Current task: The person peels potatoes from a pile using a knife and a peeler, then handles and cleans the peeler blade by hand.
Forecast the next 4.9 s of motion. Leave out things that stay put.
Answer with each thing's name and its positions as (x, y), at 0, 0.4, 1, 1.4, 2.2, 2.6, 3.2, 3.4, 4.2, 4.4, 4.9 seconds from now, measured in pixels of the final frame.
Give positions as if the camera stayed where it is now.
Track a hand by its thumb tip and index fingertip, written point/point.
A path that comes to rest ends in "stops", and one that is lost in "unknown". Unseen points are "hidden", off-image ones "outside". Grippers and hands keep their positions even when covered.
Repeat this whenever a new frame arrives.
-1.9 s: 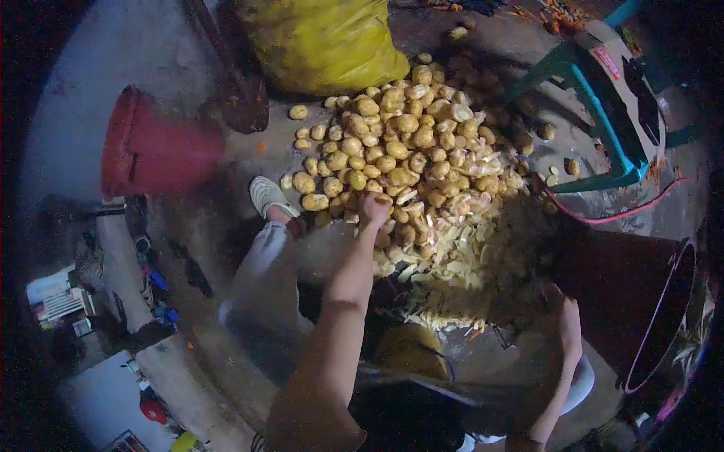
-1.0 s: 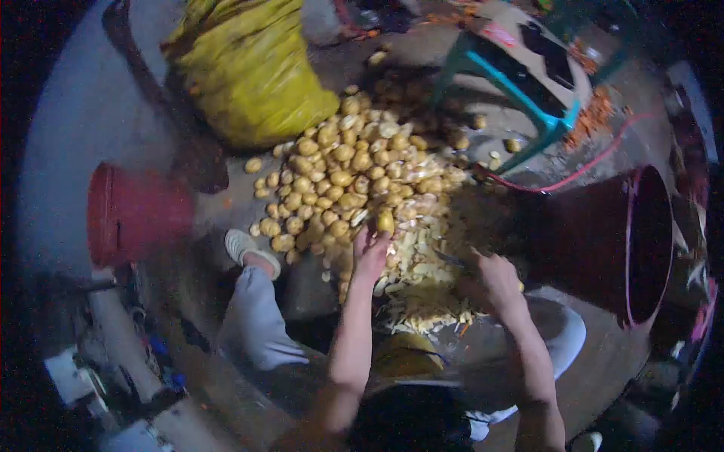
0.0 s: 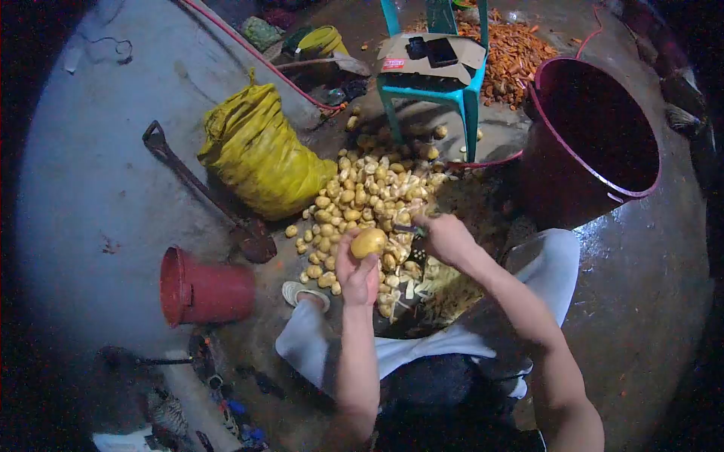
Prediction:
yellow potato: (369, 242) (384, 244) (340, 244) (389, 256) (392, 267) (388, 268) (384, 268) (386, 268) (388, 265) (390, 266) (406, 251)
knife with yellow-green handle: (412, 229) (397, 251) (426, 215) (425, 198) (432, 186) (440, 175) (442, 175) (445, 176) (440, 183) (431, 197) (439, 179)
green peeler: (419, 257) (418, 248) (417, 235) (406, 231) (414, 217) (419, 210) (420, 210) (420, 210) (420, 214) (413, 236) (419, 217)
left hand: (373, 254)/(359, 229) (388, 261)/(372, 238) (326, 253)/(335, 231) (381, 272)/(379, 240) (389, 282)/(387, 250) (382, 284)/(382, 248) (376, 284)/(379, 252) (379, 284)/(381, 249) (382, 283)/(378, 247) (384, 280)/(380, 244) (376, 268)/(384, 244)
right hand: (431, 236)/(418, 222) (402, 260)/(402, 234) (413, 241)/(423, 210) (404, 239)/(413, 213) (415, 229)/(421, 195) (417, 223)/(424, 185) (415, 223)/(424, 192) (422, 216)/(434, 185) (418, 226)/(425, 190) (410, 248)/(416, 208) (416, 229)/(424, 193)

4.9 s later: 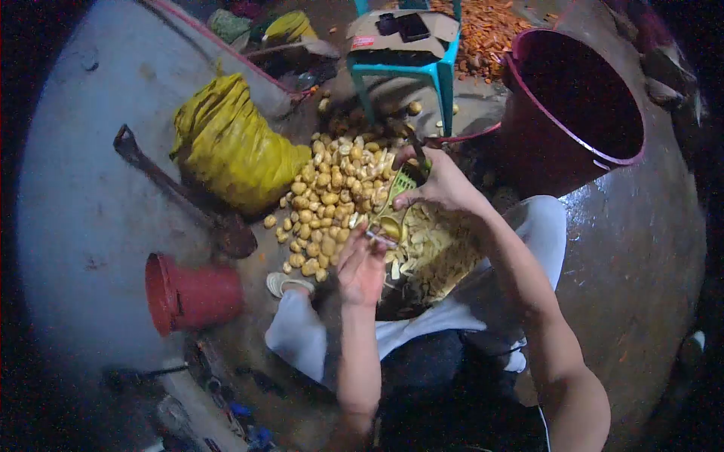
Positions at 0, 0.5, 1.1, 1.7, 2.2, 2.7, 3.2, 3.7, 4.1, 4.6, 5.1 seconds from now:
yellow potato: (388, 229) hidden hidden hidden (419, 186) (376, 237) (367, 248) (365, 243) (379, 248) (366, 242) (361, 239)
knife with yellow-green handle: (417, 150) (469, 124) (550, 113) (546, 100) (475, 133) (392, 172) (400, 156) (403, 159) (404, 178) (417, 154) (421, 142)
green peeler: (399, 192) (429, 174) (511, 125) (509, 121) (454, 157) (381, 216) (385, 208) (385, 211) (387, 225) (393, 198) (396, 186)
left hand: (358, 249)/(364, 224) (369, 246)/(373, 242) (469, 221)/(466, 220) (471, 221)/(471, 212) (421, 195)/(417, 178) (380, 255)/(367, 221) (363, 266)/(359, 232) (356, 264)/(358, 226) (377, 265)/(372, 223) (361, 263)/(357, 225) (355, 259)/(355, 223)
right hand: (396, 205)/(402, 166) (433, 164)/(440, 138) (517, 122)/(530, 104) (518, 115)/(528, 99) (459, 151)/(466, 126) (380, 205)/(381, 184) (385, 194)/(386, 174) (385, 198)/(386, 175) (387, 209)/(388, 183) (396, 185)/(401, 166) (399, 172)/(404, 154)

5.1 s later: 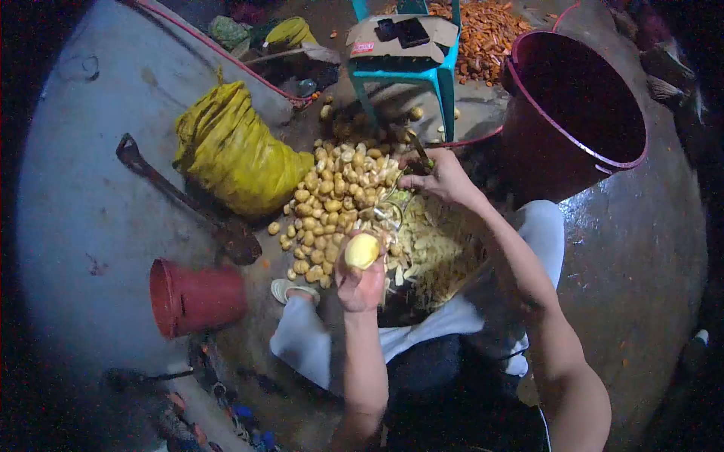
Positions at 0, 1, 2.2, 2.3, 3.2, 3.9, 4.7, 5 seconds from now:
knife with yellow-green handle: (421, 153) (417, 166) (424, 158) (411, 184) (403, 174) (411, 173) (425, 151) (424, 151)
green peeler: (397, 197) (393, 207) (398, 208) (389, 234) (382, 221) (387, 225) (400, 197) (400, 197)
left hand: (357, 271)/(357, 235) (361, 268)/(359, 235) (360, 268)/(363, 232) (364, 262)/(359, 227) (351, 241)/(361, 221) (369, 259)/(356, 230) (362, 272)/(363, 236) (361, 280)/(361, 238)
right hand: (400, 183)/(405, 165) (395, 195)/(400, 171) (398, 197)/(404, 171) (393, 219)/(392, 190) (385, 211)/(386, 191) (387, 205)/(387, 192) (402, 180)/(406, 164) (403, 180)/(404, 166)

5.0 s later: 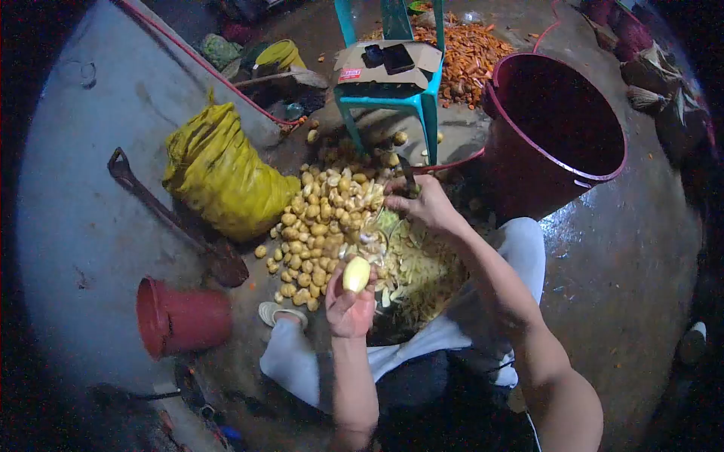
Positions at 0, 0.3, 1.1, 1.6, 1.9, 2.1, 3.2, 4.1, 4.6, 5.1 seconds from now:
yellow potato: (356, 275) (357, 275) (357, 277) (355, 271) (349, 271) (362, 280) (362, 276) (407, 266) (541, 93) hidden
knife with yellow-green handle: (408, 176) (408, 181) (416, 176) (424, 174) (419, 176) (396, 198) (399, 193) (450, 175) (450, 171) (368, 198)
green peeler: (386, 220) (383, 226) (389, 224) (394, 216) (390, 223) (384, 248) (382, 241) (440, 238) (431, 215) (355, 234)
left hand: (351, 299)/(349, 259) (354, 298)/(348, 259) (355, 301)/(350, 260) (344, 292)/(350, 257) (343, 279)/(339, 258) (362, 288)/(353, 267) (365, 286)/(352, 267) (404, 259)/(409, 258) (410, 204)/(418, 201) (372, 259)/(361, 247)
right hand: (388, 204)/(390, 191) (382, 210)/(386, 194) (390, 210)/(394, 196) (411, 200)/(403, 182) (393, 203)/(397, 191) (381, 231)/(383, 216) (380, 221)/(384, 208) (427, 223)/(420, 209) (441, 195)/(439, 186) (368, 211)/(368, 203)

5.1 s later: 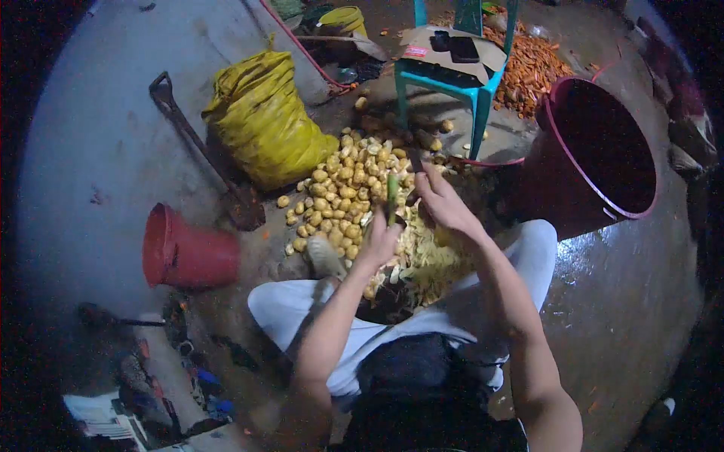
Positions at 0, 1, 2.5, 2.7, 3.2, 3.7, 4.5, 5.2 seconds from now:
knife with yellow-green handle: (417, 165) (355, 214) (363, 207) stops
green peeler: (393, 198) (325, 203) (338, 209) stops
left hand: (403, 226)/(395, 212) (325, 195)/(335, 199) (329, 202)/(340, 201) stops
right hand: (416, 176)/(415, 170) (361, 214)/(361, 216) (366, 208)/(371, 209) stops

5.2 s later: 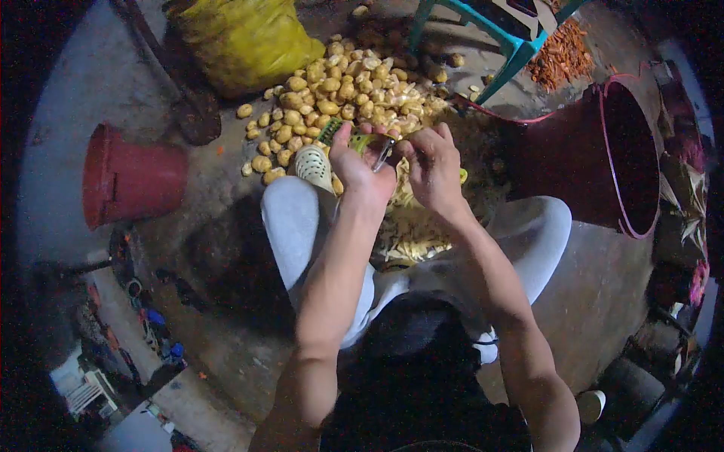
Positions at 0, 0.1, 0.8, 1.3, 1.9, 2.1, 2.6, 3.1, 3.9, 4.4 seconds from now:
knife with yellow-green handle: (391, 140) (382, 163) (382, 161) (391, 144) (390, 142) (386, 154) (393, 140) (390, 147) (390, 143) (396, 140)
right hand: (403, 148)/(408, 150) (393, 162)/(397, 163) (391, 164)/(395, 165) (401, 156)/(405, 156) (401, 155)/(405, 156) (396, 163)/(402, 164) (407, 145)/(415, 152) (398, 161)/(406, 162) (401, 154)/(405, 156) (407, 144)/(412, 148)

